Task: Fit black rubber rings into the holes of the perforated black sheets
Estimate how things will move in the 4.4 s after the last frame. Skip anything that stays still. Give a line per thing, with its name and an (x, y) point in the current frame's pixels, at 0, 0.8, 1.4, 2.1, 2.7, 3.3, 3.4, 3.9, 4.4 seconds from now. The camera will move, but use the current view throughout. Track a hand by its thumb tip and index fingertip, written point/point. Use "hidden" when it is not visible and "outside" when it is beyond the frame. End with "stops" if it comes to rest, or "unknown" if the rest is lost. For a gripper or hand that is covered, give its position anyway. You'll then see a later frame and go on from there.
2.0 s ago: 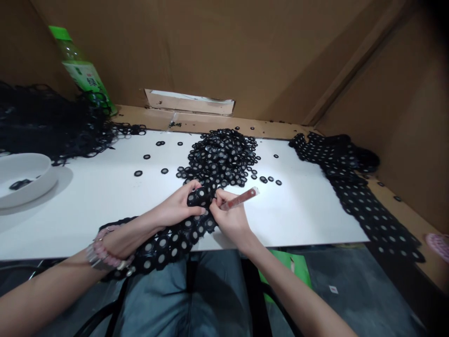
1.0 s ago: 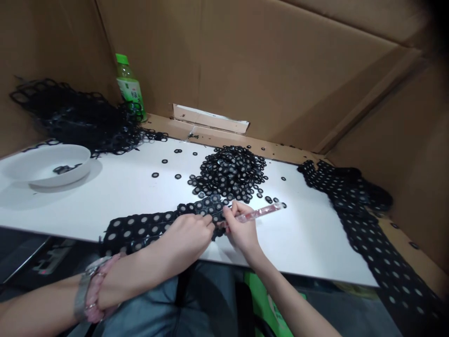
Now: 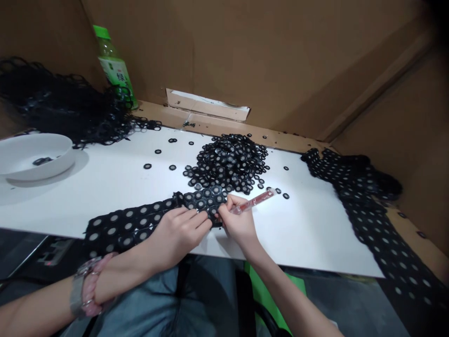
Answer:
perforated black rubber sheet: (149, 219) (149, 220) (170, 239) (165, 241) (161, 237) stops
pink craft knife: (251, 202) (244, 209) (270, 222) (251, 201) (244, 199) (260, 210) (256, 213) (252, 212) (246, 212)
left hand: (203, 222)/(201, 232) (203, 223)/(203, 231) (210, 198)/(199, 197) (208, 207)/(195, 210) (207, 202)/(198, 209) (212, 201)/(201, 205) (214, 208)/(203, 206) (210, 212)/(210, 198) (211, 211)/(207, 194)
right hand: (222, 209)/(232, 214) (217, 213)/(228, 221) (234, 206)/(247, 226) (218, 189)/(228, 200) (215, 201)/(223, 207) (228, 191)/(236, 205) (228, 194)/(234, 211) (224, 205)/(230, 216) (220, 205)/(227, 217)

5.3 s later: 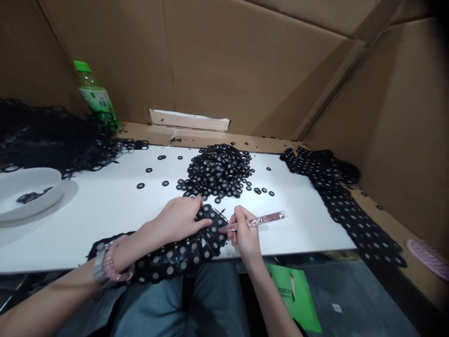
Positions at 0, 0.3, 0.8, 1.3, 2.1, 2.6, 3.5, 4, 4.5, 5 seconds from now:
perforated black rubber sheet: (167, 256) (169, 254) (167, 253) (185, 246) (182, 246) (179, 248) (186, 245) (185, 244) (185, 246) (193, 243)
pink craft knife: (255, 222) (257, 219) (260, 222) (294, 214) (273, 212) (268, 215) (275, 211) (274, 212) (269, 217) (333, 214)
left hand: (212, 218)/(201, 209) (209, 221)/(206, 212) (216, 235)/(215, 221) (241, 215)/(243, 202) (238, 212)/(238, 197) (239, 209)/(238, 193) (239, 221)/(241, 200) (239, 220)/(239, 201) (240, 220)/(240, 202) (255, 196)/(246, 201)
right hand: (237, 204)/(234, 224) (241, 203)/(237, 222) (249, 205)/(245, 224) (266, 198)/(270, 210) (246, 207)/(255, 216) (244, 206)/(253, 219) (248, 212)/(257, 218) (246, 211)/(256, 218) (245, 211)/(255, 221) (283, 197)/(298, 213)

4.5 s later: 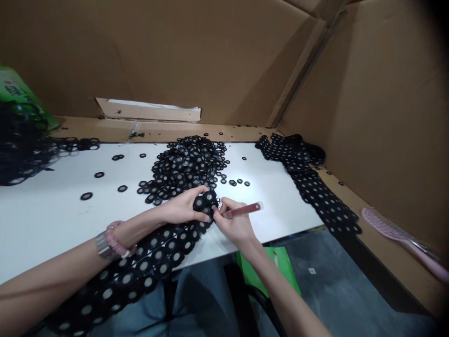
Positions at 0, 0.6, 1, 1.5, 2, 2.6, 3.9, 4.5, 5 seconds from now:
perforated black rubber sheet: (142, 264) (145, 263) hidden (223, 243) (224, 258) (225, 267) (224, 245) (221, 240) (221, 240)
pink craft knife: (241, 211) (297, 202) (275, 202) (254, 203) (244, 200) (235, 204) (251, 202) (260, 206) (262, 206)
left hand: (211, 219)/(211, 199) (220, 193)/(212, 199) unknown
right hand: (216, 208)/(227, 218) (249, 190)/(266, 204) unknown

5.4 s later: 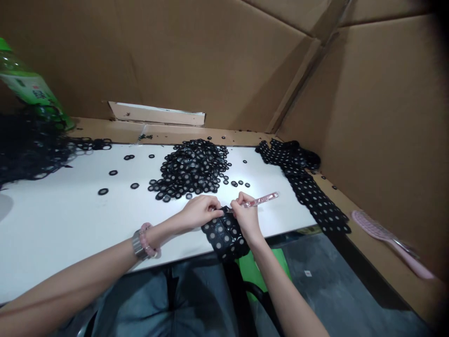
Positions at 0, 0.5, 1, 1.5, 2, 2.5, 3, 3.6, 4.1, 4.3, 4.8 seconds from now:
perforated black rubber sheet: (225, 235) (222, 235) (224, 233) (223, 236) (220, 238) (228, 238) (179, 233) (179, 220) (192, 217) (192, 218) (187, 224)
pink craft knife: (257, 201) (251, 202) (271, 209) (260, 204) (251, 205) (258, 186) (253, 190) (247, 194) stops
left hand: (223, 212)/(217, 216) (224, 212)/(216, 216) (232, 208)/(223, 213) (225, 206)/(219, 213) (226, 209)/(223, 213) (230, 208)/(225, 218) (216, 150)/(210, 175) (167, 144)/(174, 162) (185, 152)/(185, 153) (203, 179)/(183, 182) (186, 174)/(185, 192)
right hand: (233, 204)/(241, 208) (229, 205)/(237, 212) (249, 192)/(253, 207) (234, 205)/(241, 210) (231, 207)/(238, 213) (255, 185)/(255, 192) (237, 182)/(223, 169) (196, 188)/(193, 184) (207, 179)/(203, 183) (208, 184)/(208, 182) (209, 198)/(213, 195)

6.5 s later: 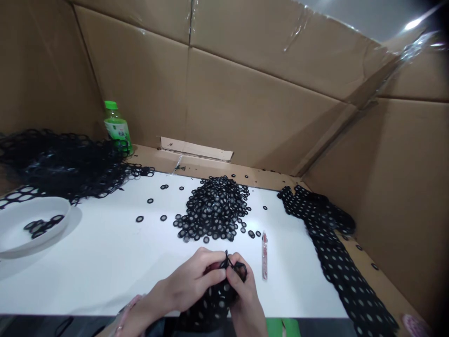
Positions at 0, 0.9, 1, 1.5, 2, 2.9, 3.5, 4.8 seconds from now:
perforated black rubber sheet: (213, 301) (213, 292) (212, 298) (208, 299) (208, 299) (208, 297) (206, 295) (205, 288)
left hand: (225, 267)/(219, 279) (212, 243)/(211, 236) (221, 266)/(224, 256) (216, 250)/(221, 261) (204, 221)/(206, 215) (201, 227)/(203, 224) (220, 257)/(215, 263) (202, 231)/(205, 234)
right hand: (229, 266)/(233, 271) (228, 261)/(228, 259) (226, 262)/(228, 261) (226, 265)/(231, 257) (222, 267)/(227, 254) (225, 270)/(234, 261) (227, 254)/(231, 250) (230, 267)/(232, 269)

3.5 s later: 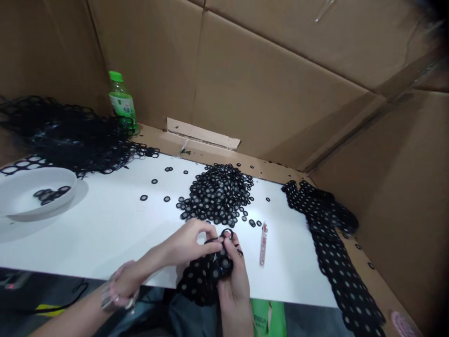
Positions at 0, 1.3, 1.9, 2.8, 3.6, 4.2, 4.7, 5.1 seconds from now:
perforated black rubber sheet: (205, 274) (204, 268) (204, 270) (201, 264) (206, 278) (201, 274) (197, 283) (206, 263)
left hand: (221, 241)/(216, 246) (204, 215)/(207, 218) (217, 225)/(215, 225) (203, 186)/(206, 187) (218, 251)/(209, 253) (214, 239)/(214, 235) (214, 249)/(221, 245) (193, 241)/(206, 230)
right hand: (228, 239)/(232, 235) (230, 251)/(231, 253) (227, 250)/(230, 239) (226, 248)/(225, 235) (221, 252)/(229, 235) (215, 251)/(211, 251) (214, 257)/(211, 256) (229, 250)/(230, 239)

